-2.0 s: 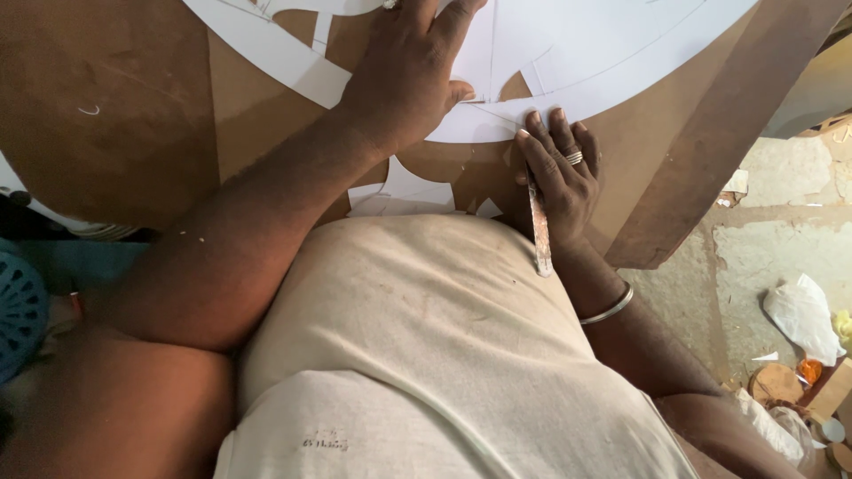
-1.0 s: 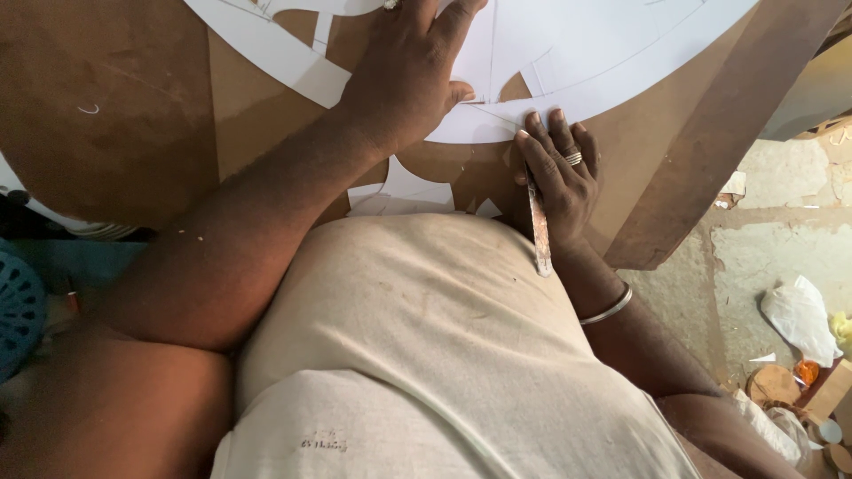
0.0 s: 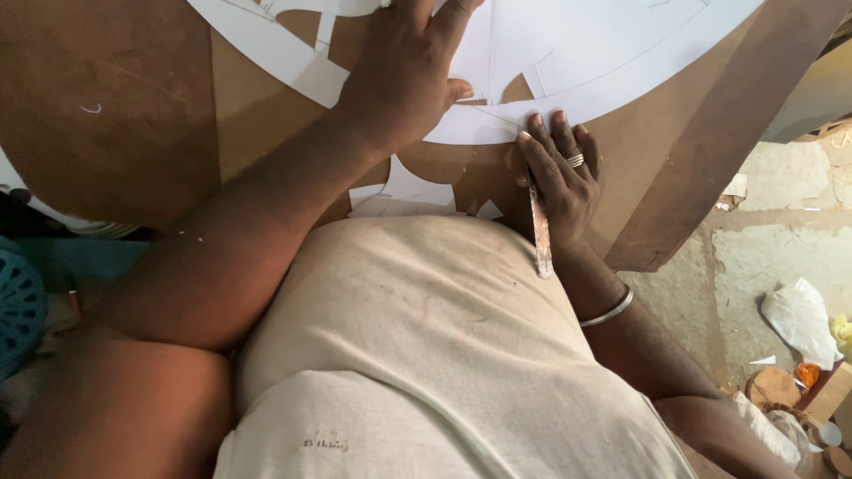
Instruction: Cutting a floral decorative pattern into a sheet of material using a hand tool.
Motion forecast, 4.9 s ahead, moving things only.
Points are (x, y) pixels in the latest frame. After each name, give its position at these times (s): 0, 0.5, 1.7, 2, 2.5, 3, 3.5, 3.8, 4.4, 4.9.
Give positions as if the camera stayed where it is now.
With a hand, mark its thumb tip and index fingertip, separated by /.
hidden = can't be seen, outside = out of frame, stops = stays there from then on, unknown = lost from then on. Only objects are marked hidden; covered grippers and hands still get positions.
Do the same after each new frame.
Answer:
left hand: (472, 89)/outside (477, 94)/outside (481, 91)/outside (480, 91)/outside (480, 91)/outside stops

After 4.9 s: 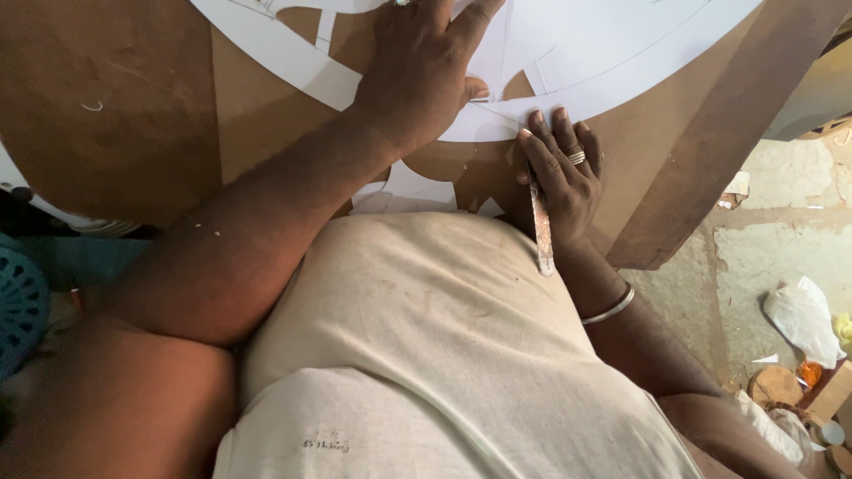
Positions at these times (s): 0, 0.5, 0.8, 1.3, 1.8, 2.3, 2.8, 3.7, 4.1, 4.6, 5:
large round white floral cutout sheet: (566, 40) (570, 33) (567, 28) (570, 27) (571, 21) (557, 20) (551, 22) (554, 18) (557, 16) (552, 2) outside
flat metal cutting blade: (542, 224) (577, 220) (628, 127) (611, 102) (610, 97) (604, 92) (592, 95) (581, 96) (573, 94) (586, 90) (603, 89)
left hand: (490, 89)/outside (488, 89)/outside (488, 88)/outside (485, 77)/outside (496, 93)/outside (489, 91)/(469, 3) (486, 90)/(464, 5) (484, 92)/(463, 4) (484, 90)/(463, 2) (482, 91)/(464, 9) (485, 96)/(465, 11)
right hand: (528, 152)/(526, 131) (536, 155)/(535, 127) (581, 100)/(557, 80) (554, 89)/(547, 84) (555, 83)/(547, 81) (545, 82)/(531, 89) (541, 85)/(528, 92) (531, 90)/(525, 91) (526, 91)/(521, 92) (526, 94)/(521, 91) (544, 84)/(536, 77)

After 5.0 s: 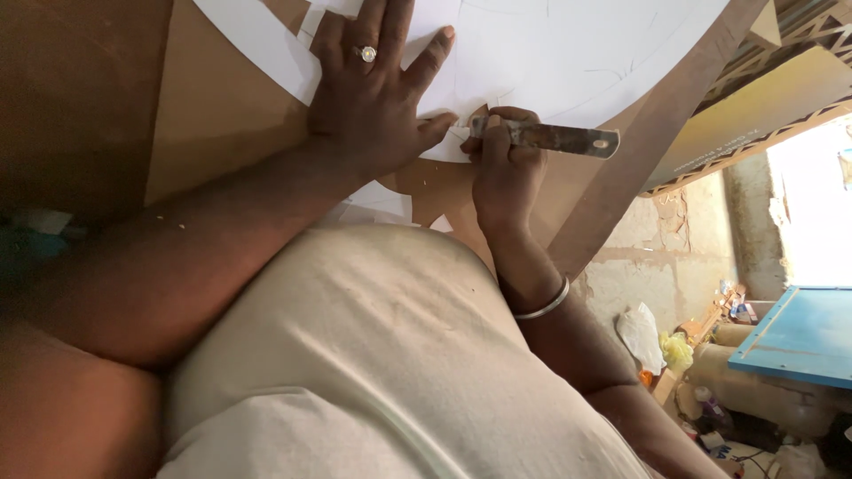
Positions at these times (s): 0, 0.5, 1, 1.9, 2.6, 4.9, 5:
small white paper template: (443, 80) (442, 79) (437, 79) (429, 22) (419, 17) (405, 52) (408, 48)
large round white floral cutout sheet: (519, 48) (516, 45) (513, 47) (522, 36) (622, 21) (613, 59) (617, 56)
flat metal cutting blade: (546, 136) (540, 129) (536, 128) (568, 161) (490, 256) (470, 123) (481, 122)
left hand: (441, 123)/(437, 39) (440, 122)/(436, 38) (438, 119)/(430, 39) (449, 146)/(438, 43) (420, 71)/outside (413, 105)/outside (413, 102)/outside
right hand: (497, 122)/(489, 115) (492, 114)/(479, 118) (486, 116)/(472, 123) (532, 129)/(534, 108) (467, 195)/(457, 169) (416, 128)/(415, 128) (425, 121)/(422, 122)

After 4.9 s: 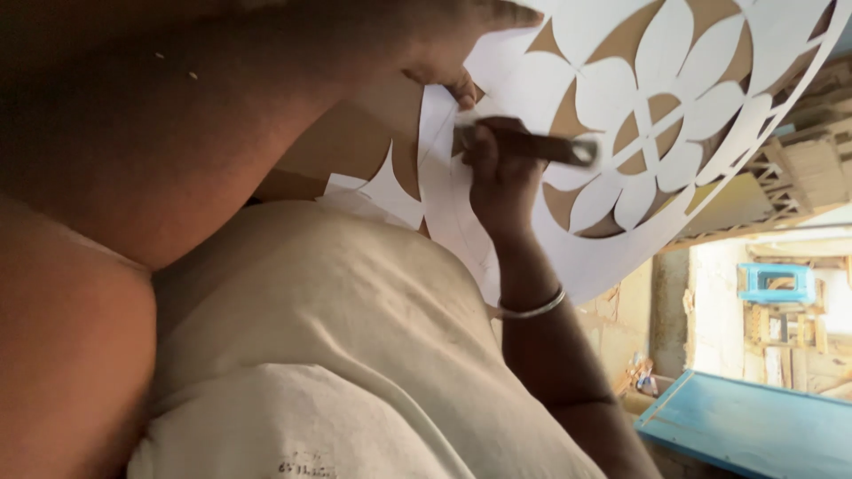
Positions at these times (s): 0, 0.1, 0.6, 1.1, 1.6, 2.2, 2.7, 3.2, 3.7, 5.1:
small white paper template: (495, 56) (497, 53) (492, 42) (513, 53) outside outside outside outside stops
large round white floral cutout sheet: (646, 133) (649, 132) (654, 122) (670, 129) (559, 123) (559, 123) (559, 123) (618, 134) (686, 120) (662, 80)
flat metal cutting blade: (527, 144) (538, 147) (525, 139) (551, 142) (537, 127) (547, 155) (527, 207) (518, 235) (546, 174) (508, 171)
left hand: (465, 107)/(536, 10) (468, 104)/(529, 11) (469, 92)/outside (489, 93)/(540, 16) outside outside outside (128, 44)/(94, 31) (481, 19)/outside (439, 44)/outside
right hand: (477, 130)/(473, 130) (488, 127)/(481, 126) (481, 118)/(474, 117) (504, 118)/(497, 112) (487, 111)/(485, 113) (496, 124)/(486, 126) (509, 168)/(506, 158) (520, 168)/(525, 141) (541, 103)/(550, 71) (499, 94)/(509, 60)

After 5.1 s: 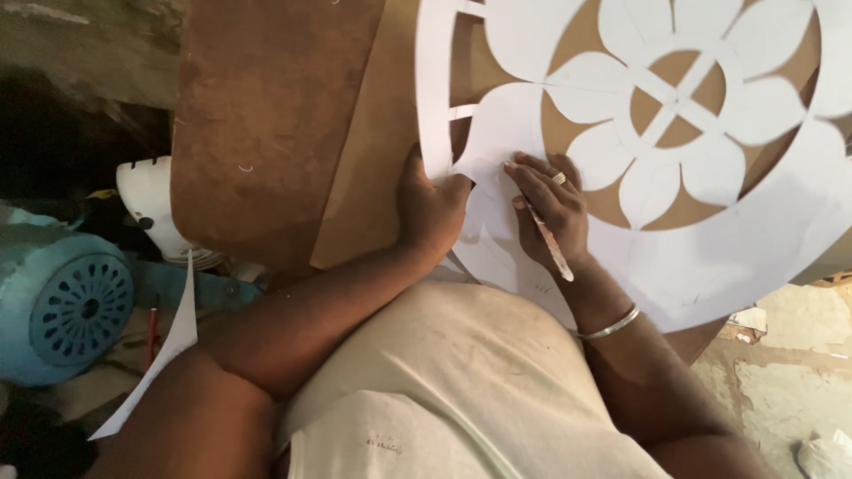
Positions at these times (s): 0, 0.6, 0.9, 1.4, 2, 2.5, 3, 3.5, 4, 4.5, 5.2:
large round white floral cutout sheet: (666, 113) (541, 115) (519, 117) (537, 137) (569, 148) (563, 144) (564, 142) (566, 139) (569, 135) stops
flat metal cutting blade: (549, 241) (579, 121) (634, 153) (637, 185) (638, 181) (629, 179) (624, 168) (614, 167) (606, 164) (631, 168) (621, 169)
left hand: (462, 176)/(451, 144) (486, 199)/(492, 203) (497, 200)/(515, 205) (551, 227)/(562, 191) (535, 215)/(543, 177) (531, 212)/(539, 175) (531, 212)/(538, 175) (531, 209)/(537, 173) (531, 210)/(541, 173) stops
right hand: (515, 190)/(512, 165) (564, 71)/(563, 58) (606, 100)/(604, 78) (607, 141)/(602, 114) (593, 173)/(585, 175) (589, 170)/(578, 172) (581, 166)/(572, 175) (578, 169)/(571, 175) (573, 172)/(567, 173) (587, 171)/(580, 179) (578, 174)/(571, 181)

